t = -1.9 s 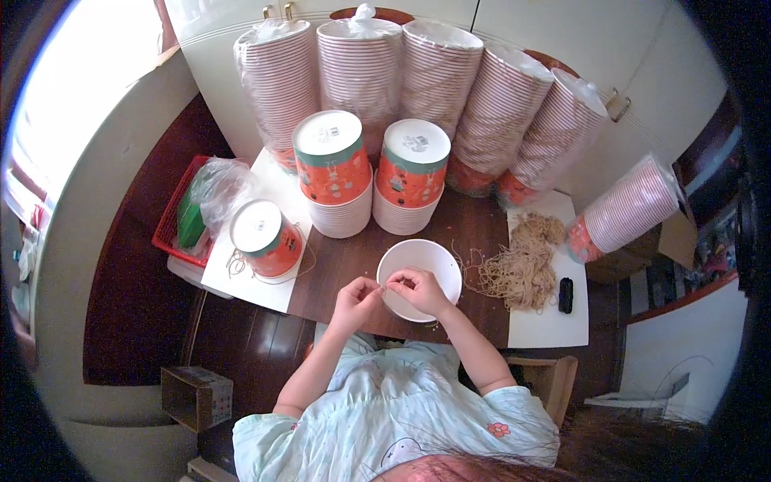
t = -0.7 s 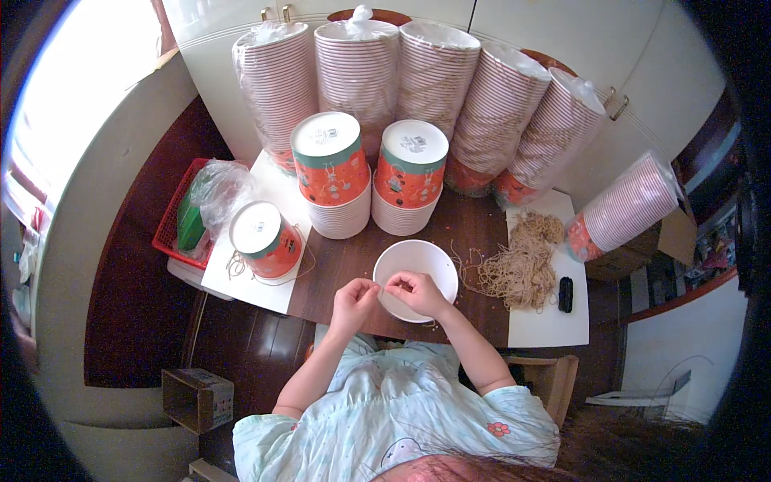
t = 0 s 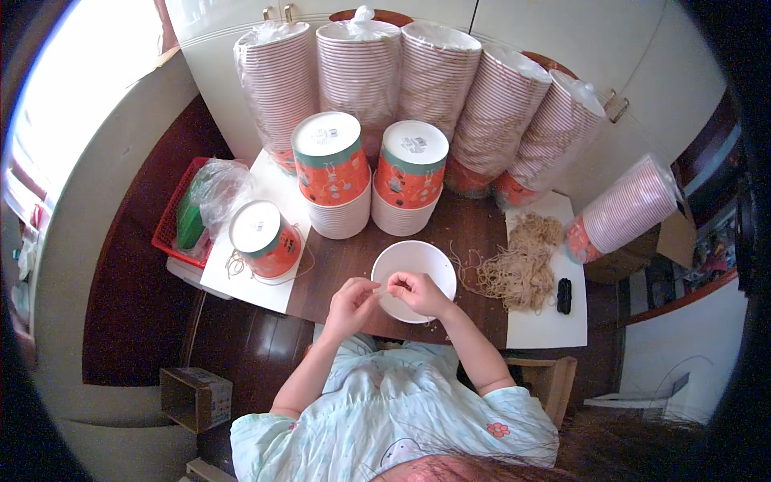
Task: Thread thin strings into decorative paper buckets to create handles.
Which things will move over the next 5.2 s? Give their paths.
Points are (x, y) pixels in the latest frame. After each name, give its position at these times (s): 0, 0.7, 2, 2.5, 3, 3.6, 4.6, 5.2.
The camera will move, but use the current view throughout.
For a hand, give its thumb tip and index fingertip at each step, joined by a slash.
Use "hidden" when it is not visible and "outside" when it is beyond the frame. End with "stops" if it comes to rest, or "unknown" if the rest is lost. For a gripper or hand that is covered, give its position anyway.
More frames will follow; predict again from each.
orange paper bucket: (413, 280) (413, 279) (412, 280) (413, 280) (415, 285) (418, 285) (432, 298) (430, 298)
thin tan string: (383, 290) (385, 287) (378, 305) (381, 307) (422, 331) (460, 316) (410, 296) (454, 314)
left hand: (377, 294)/(374, 289) (382, 295)/(377, 290) (371, 305)/(369, 300) (369, 306)/(368, 302) (370, 306)/(370, 303) (376, 268)/(378, 263) (395, 288)/(386, 285) (393, 298)/(386, 293)
right hand: (389, 289)/(390, 290) (385, 285)/(384, 275) (386, 308)/(383, 297) (390, 310)/(386, 300) (447, 336)/(443, 336) (509, 315)/(492, 317) (412, 292)/(407, 289) (406, 291)/(406, 289)

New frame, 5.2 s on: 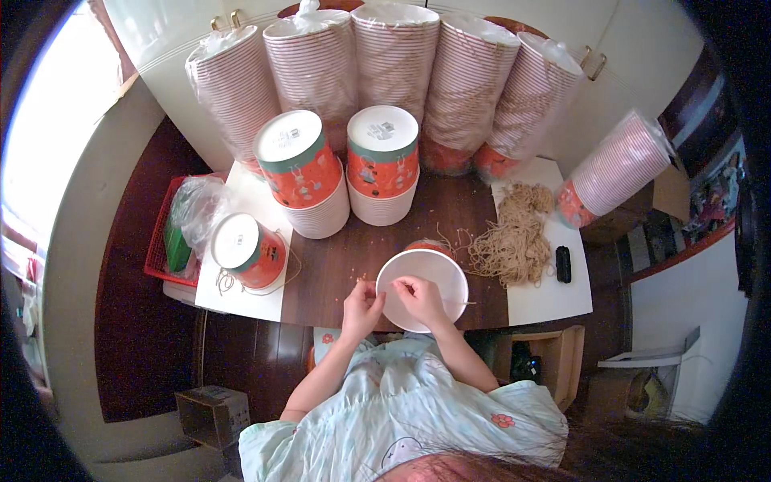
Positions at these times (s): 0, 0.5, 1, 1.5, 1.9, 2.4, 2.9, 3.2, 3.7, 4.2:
thin tan string: (448, 300) (450, 302) (453, 298) (444, 269) (442, 269) (438, 262) (439, 262) (403, 276) (387, 284) (382, 289)
right hand: (396, 284)/(395, 281) (397, 284)/(399, 284) (396, 286)/(396, 286) (393, 291)/(392, 291) (393, 292)/(394, 290) (403, 286)/(401, 279) (399, 291)/(396, 286) (398, 291)/(399, 286) (386, 296)/(388, 289) (387, 292)/(390, 289)

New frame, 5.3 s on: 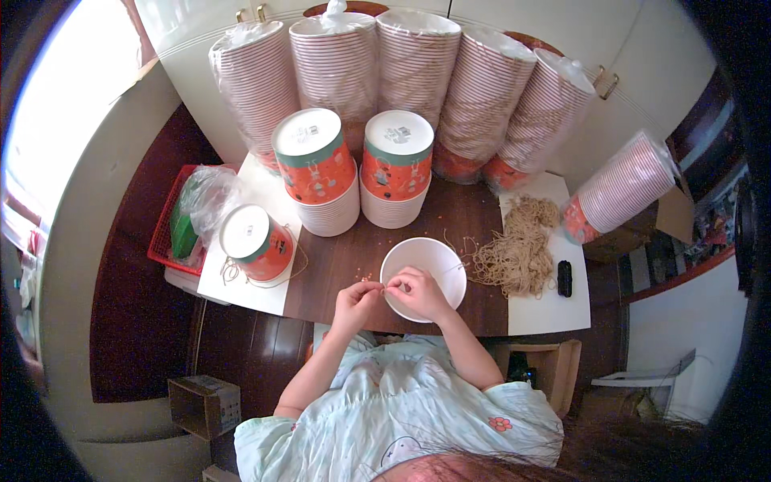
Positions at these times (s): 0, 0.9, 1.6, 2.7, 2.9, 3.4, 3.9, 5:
left hand: (380, 292)/(381, 287) (377, 287)/(379, 291) (382, 293)/(380, 291) (382, 293)/(381, 293) (382, 292)/(383, 290) (381, 293)/(381, 290) (380, 297)/(375, 291) (365, 298)/(363, 296)

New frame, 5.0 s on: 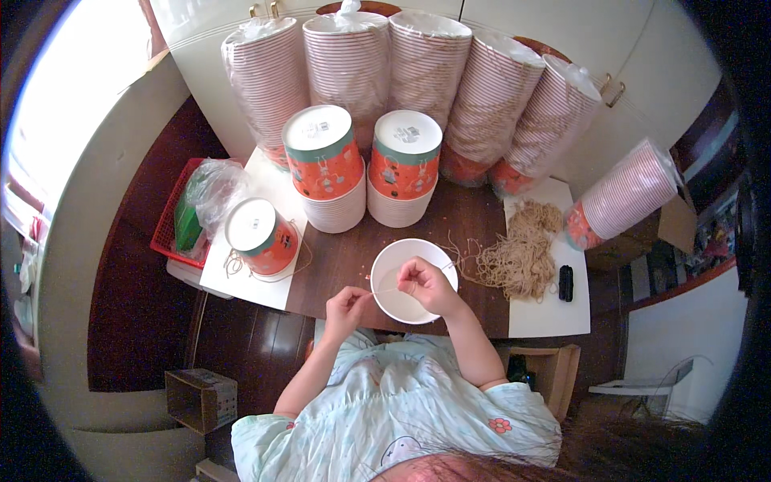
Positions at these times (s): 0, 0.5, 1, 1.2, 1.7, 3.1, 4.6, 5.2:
orange paper bucket: (413, 281) (419, 280) (396, 279) (294, 225) (233, 211) (258, 235) stops
orange paper bucket: (323, 153) (323, 153) (323, 153) (323, 153) (323, 153) (323, 153) (314, 170) (375, 255)
thin tan string: (388, 289) (389, 296) (361, 330) (300, 311) (252, 283) (302, 258) stops
left hand: (368, 295)/(367, 293) (368, 291)/(371, 293) (356, 287)/(350, 291) (276, 277)/(273, 284) (225, 254)/(222, 251) (263, 247)/(257, 237) (245, 198)/(244, 178) (324, 267)/(340, 250)
right hand: (397, 286)/(401, 279) (400, 298)/(404, 293) (372, 337)/(376, 330) (337, 330)/(337, 317) (276, 278)/(269, 270) (323, 303)/(314, 288) (391, 294)/(394, 285) (434, 289)/(448, 256)

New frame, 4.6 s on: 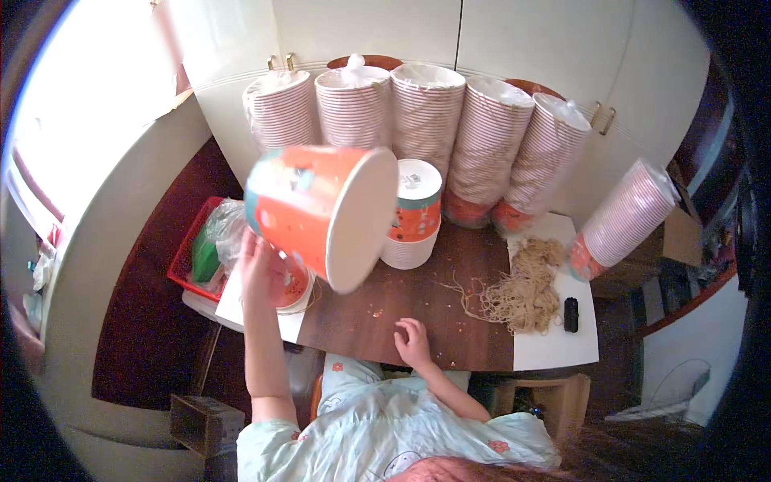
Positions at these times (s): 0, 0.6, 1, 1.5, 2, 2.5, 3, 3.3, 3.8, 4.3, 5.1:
orange paper bucket: (323, 214) (378, 291) (368, 297) (366, 298) (381, 295) (393, 298) (399, 311) (405, 312) (408, 309) (410, 306) (408, 317)
left hand: (262, 236)/(261, 219) (332, 303)/(348, 288) (324, 303)/(338, 280) (325, 283)/(336, 262) (333, 295)/(340, 280) (360, 301)/(350, 299) (394, 331)/(388, 317) (387, 325)/(383, 318) (380, 316)/(376, 312) (371, 317)/(371, 306) (379, 327)/(368, 315)
right hand: (397, 331)/(400, 322) (431, 321)/(445, 291) (401, 361)/(401, 346) (393, 366)/(393, 362) (395, 364)/(393, 355) (409, 333)/(408, 331) (403, 333)/(404, 331) (403, 333)/(404, 330) (402, 330)/(404, 327) (394, 339)/(395, 334) (455, 269)/(459, 269)

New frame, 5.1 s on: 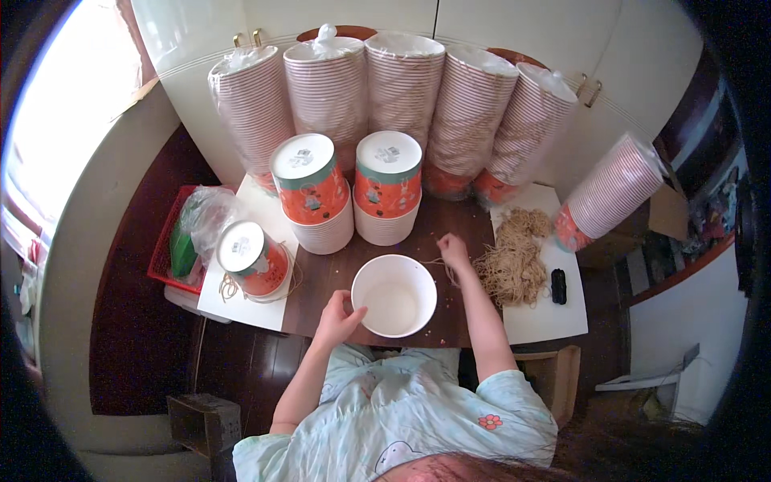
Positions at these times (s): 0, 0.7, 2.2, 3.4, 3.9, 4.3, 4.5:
orange paper bucket: (393, 295) (401, 287) (403, 286) (403, 285) (400, 274) (397, 265) (395, 265)
thin tan string: (447, 266) (445, 306) (450, 307) (450, 306) (442, 310) stops
left hand: (364, 307)/(351, 295) (360, 297)/(356, 295) (363, 302)/(360, 297) (364, 302)/(361, 297) (363, 295)/(359, 296) (369, 303)/(365, 296) (373, 303)/(369, 295)
right hand: (438, 242)/(442, 241) (389, 295)/(384, 291) (380, 314)/(380, 312) (378, 312)/(380, 310) (379, 317)/(379, 305) (381, 309)/(381, 296) unknown

